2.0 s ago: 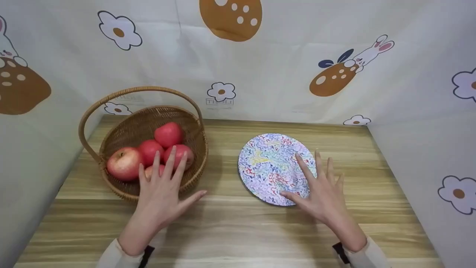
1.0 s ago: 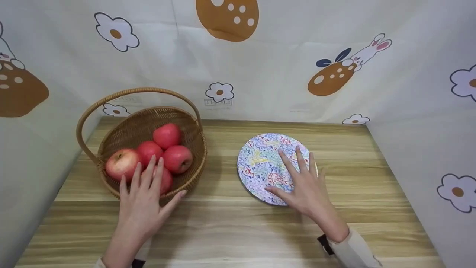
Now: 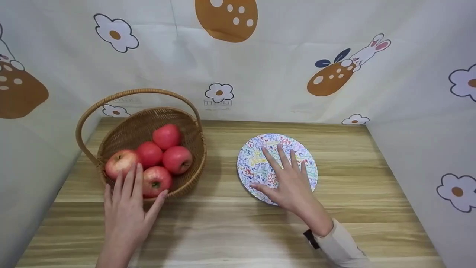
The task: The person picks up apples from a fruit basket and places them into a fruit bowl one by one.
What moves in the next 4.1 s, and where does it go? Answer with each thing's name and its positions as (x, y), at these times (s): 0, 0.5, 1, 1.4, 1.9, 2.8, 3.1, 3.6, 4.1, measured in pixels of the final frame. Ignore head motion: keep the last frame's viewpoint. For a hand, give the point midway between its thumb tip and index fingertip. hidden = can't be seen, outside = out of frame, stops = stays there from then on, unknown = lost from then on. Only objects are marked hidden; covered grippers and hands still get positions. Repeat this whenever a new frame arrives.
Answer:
left hand: (151, 180) (138, 180) (123, 178) (114, 176) (104, 176) stops
right hand: (254, 168) (247, 167) (239, 167) (231, 167) (221, 167) (204, 162) (199, 160) (190, 159) (180, 157)

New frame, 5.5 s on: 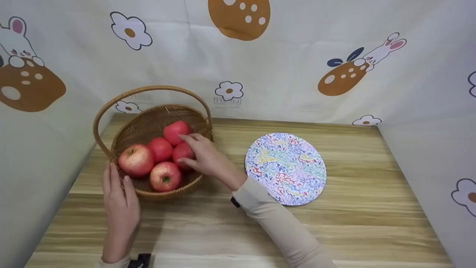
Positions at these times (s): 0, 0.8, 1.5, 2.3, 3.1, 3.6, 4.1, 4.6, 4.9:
red apple: (185, 156) (185, 156) (186, 157) (186, 156) (183, 151) (186, 142) (185, 143) (187, 145) (190, 146)

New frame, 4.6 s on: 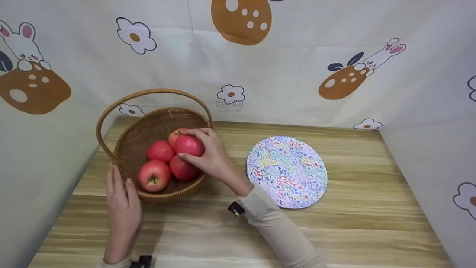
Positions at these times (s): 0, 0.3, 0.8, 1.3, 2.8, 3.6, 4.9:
red apple: (190, 147) (192, 149) (195, 150) (198, 152) (212, 147) (218, 144) (228, 140)
right hand: (178, 146) (180, 148) (183, 149) (186, 150) (202, 146) (209, 141) (220, 139)

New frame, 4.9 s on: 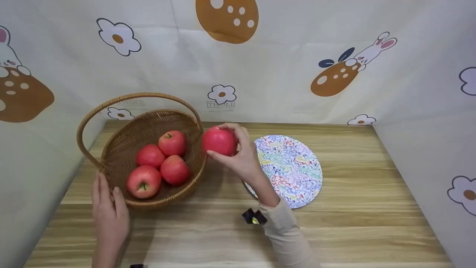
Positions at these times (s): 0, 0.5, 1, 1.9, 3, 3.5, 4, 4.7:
red apple: (219, 142) (225, 141) (230, 140) (240, 141) (253, 149) (254, 153) (255, 157) (253, 157)
right hand: (210, 141) (214, 141) (221, 141) (232, 143) (248, 153) (249, 155) (248, 152) (250, 142)

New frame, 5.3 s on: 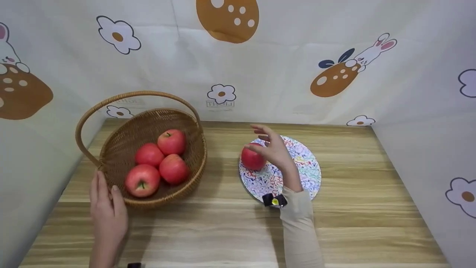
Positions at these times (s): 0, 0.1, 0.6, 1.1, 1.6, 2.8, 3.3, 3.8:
left hand: (103, 180) (103, 180) (104, 179) (106, 178) (101, 177) (92, 160) (97, 158) (97, 159)
right hand: (246, 138) (244, 138) (234, 139) (226, 142) (224, 143) (220, 143) (220, 144) (213, 145)

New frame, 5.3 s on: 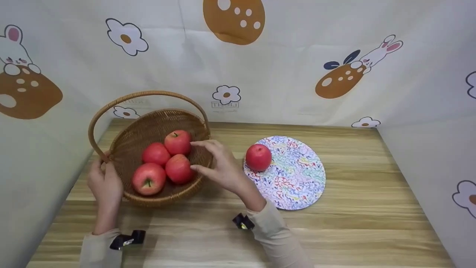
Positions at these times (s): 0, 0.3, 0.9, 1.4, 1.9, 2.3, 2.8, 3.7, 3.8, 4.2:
right hand: (188, 158) (183, 155) (175, 143) (172, 138) (172, 138) (171, 137) (171, 137) stops

